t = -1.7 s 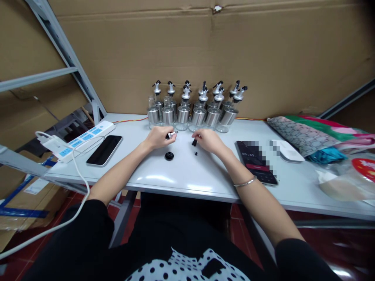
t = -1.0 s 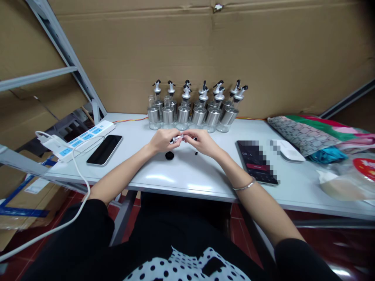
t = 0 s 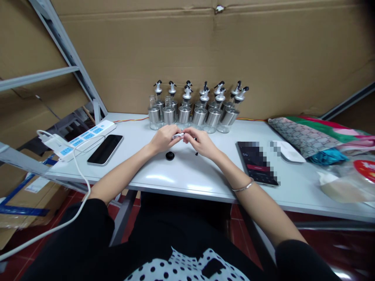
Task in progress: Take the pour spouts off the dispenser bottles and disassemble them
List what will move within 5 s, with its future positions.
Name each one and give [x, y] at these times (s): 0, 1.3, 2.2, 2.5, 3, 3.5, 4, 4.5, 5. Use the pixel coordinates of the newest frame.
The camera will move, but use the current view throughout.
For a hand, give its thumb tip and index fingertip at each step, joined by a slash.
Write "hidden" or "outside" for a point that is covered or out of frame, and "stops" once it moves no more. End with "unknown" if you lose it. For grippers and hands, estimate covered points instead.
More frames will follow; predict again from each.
small black spout tip cap: hidden hidden [187, 137] [191, 142] [198, 152] stops
right hand: [184, 135]/[181, 136] [184, 131]/[193, 145] [183, 135]/[189, 144] [190, 139]/[191, 144] [196, 149]/[199, 154] [195, 153]/[199, 156] [195, 153]/[195, 154] stops

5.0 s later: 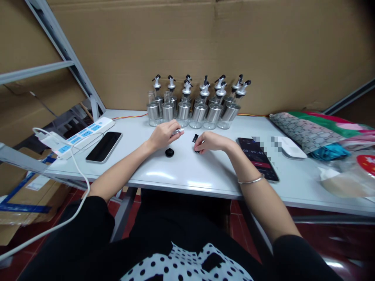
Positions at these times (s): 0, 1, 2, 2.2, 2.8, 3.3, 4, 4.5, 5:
silver pour spout: [178, 131] [185, 134] [187, 132] [187, 132] [184, 133] [184, 133] [182, 133] [180, 132] [178, 132]
left hand: [183, 133]/[179, 132] [189, 141]/[190, 137] [187, 140]/[190, 129] [188, 141]/[190, 129] [187, 139]/[189, 128] [186, 138]/[190, 129] [184, 139]/[190, 128] [185, 140]/[188, 128] [185, 140]/[185, 131]
right hand: [196, 151]/[195, 152] [188, 140]/[183, 138] [187, 129]/[191, 138] [186, 128]/[191, 140] [184, 134]/[187, 133] [185, 136]/[187, 132] [187, 136]/[194, 136] [186, 136]/[194, 138] [185, 136]/[188, 139]

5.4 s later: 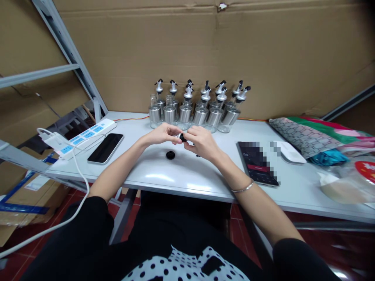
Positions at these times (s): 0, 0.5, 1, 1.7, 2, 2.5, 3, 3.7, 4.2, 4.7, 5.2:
black round spout stopper: [183, 137] [185, 132] [186, 134] [184, 135] [182, 134] [183, 132] [185, 134] [184, 133] [192, 129] [186, 133] [185, 138]
left hand: [182, 144]/[186, 138] [186, 139]/[187, 129] [185, 136]/[186, 133] [182, 140]/[181, 133] [183, 142]/[180, 132] [182, 139]/[180, 131] [184, 139]/[183, 133] [183, 138]/[183, 130] [178, 133]/[177, 122] [174, 130]/[172, 127] [178, 137]/[178, 129]
right hand: [186, 139]/[185, 142] [188, 132]/[190, 128] [186, 134]/[189, 131] [186, 138]/[187, 139] [185, 137]/[183, 141] [189, 135]/[185, 131] [184, 135]/[186, 134] [189, 136]/[187, 136] [196, 130]/[190, 132] [189, 136]/[185, 132] [188, 141]/[183, 138]

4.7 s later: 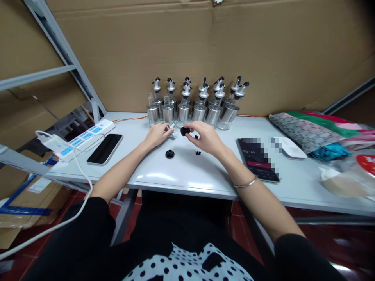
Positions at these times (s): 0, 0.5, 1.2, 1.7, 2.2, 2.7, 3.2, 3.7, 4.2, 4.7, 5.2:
black round spout stopper: [185, 131] [184, 136] [178, 153] stops
glass and steel dispenser bottle: [183, 113] [183, 113] [183, 113] [183, 113] [183, 113] [183, 113] [183, 113] [186, 114] [202, 110] [194, 127] [214, 147]
silver pour spout: [186, 91] [186, 91] [186, 91] [186, 91] [186, 91] [186, 91] [186, 91] [188, 91] [198, 71] [202, 89] [202, 93]
black spout lever: hidden hidden hidden hidden hidden hidden hidden hidden [195, 58] [202, 75] [198, 76]
left hand: [173, 129]/[171, 126] [177, 136]/[177, 128] [176, 138]/[180, 131] [177, 137]/[180, 131] [173, 128]/[176, 122] [165, 121]/[166, 118] [171, 115]/[171, 105] [190, 99]/[188, 88] [208, 79]/[199, 68] [237, 99]/[214, 107] [222, 99]/[207, 112]
right hand: [188, 134]/[183, 131] [186, 139]/[182, 137] [176, 161]/[168, 151] [176, 156]/[171, 153] [175, 153]/[169, 153] [177, 147]/[172, 149] [181, 140]/[173, 139] [188, 128]/[184, 118] [194, 123]/[206, 104] [183, 137]/[190, 119] [235, 163]/[200, 157]

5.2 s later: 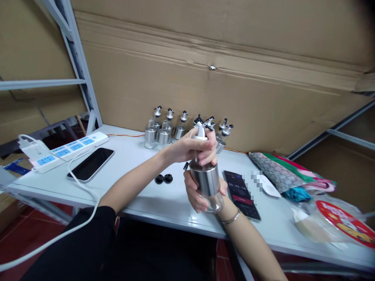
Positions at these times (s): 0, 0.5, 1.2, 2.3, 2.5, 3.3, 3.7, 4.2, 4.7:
glass and steel dispenser bottle: [206, 181] [195, 165] [188, 153] [175, 148] [175, 148] [180, 142] stops
silver pour spout: [201, 134] [192, 123] [182, 115] [182, 130] [178, 133] [175, 125] [179, 154] [178, 160] [176, 160]
black spout lever: [199, 121] [189, 113] [180, 107] [181, 126] [177, 129] [172, 120] [183, 152] [183, 155] [181, 155]
left hand: [217, 144]/[203, 148] [216, 121]/[208, 129] [200, 121]/[193, 125] [189, 132]/[186, 131] [184, 135]/[183, 133] [179, 126]/[184, 123] [171, 157]/[176, 156] [175, 163]/[178, 159] [180, 165]/[174, 162]
right hand: [223, 198]/[192, 187] [204, 181]/[181, 167] [183, 163]/[180, 157] [193, 147]/[204, 132] [192, 148]/[201, 133] [195, 146]/[196, 138] [182, 156]/[181, 152] [179, 156]/[185, 164] [176, 163]/[177, 151]

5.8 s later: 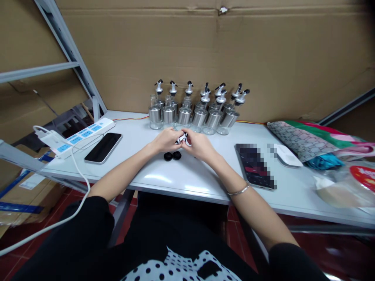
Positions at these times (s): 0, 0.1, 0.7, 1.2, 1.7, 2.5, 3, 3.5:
black spout lever: [186, 137] [187, 138] hidden hidden hidden [196, 137] [199, 140] [199, 142]
left hand: [180, 142]/[180, 142] [180, 143]/[180, 143] [181, 146]/[183, 146] [183, 145]/[183, 145] [183, 145]/[182, 146] [173, 138]/[174, 137] stops
right hand: [183, 142]/[181, 133] [182, 143]/[183, 137] [184, 145]/[183, 141] [185, 146]/[184, 142] [185, 144]/[185, 141] [195, 131]/[193, 137] [198, 134]/[197, 139] [200, 144]/[197, 142]

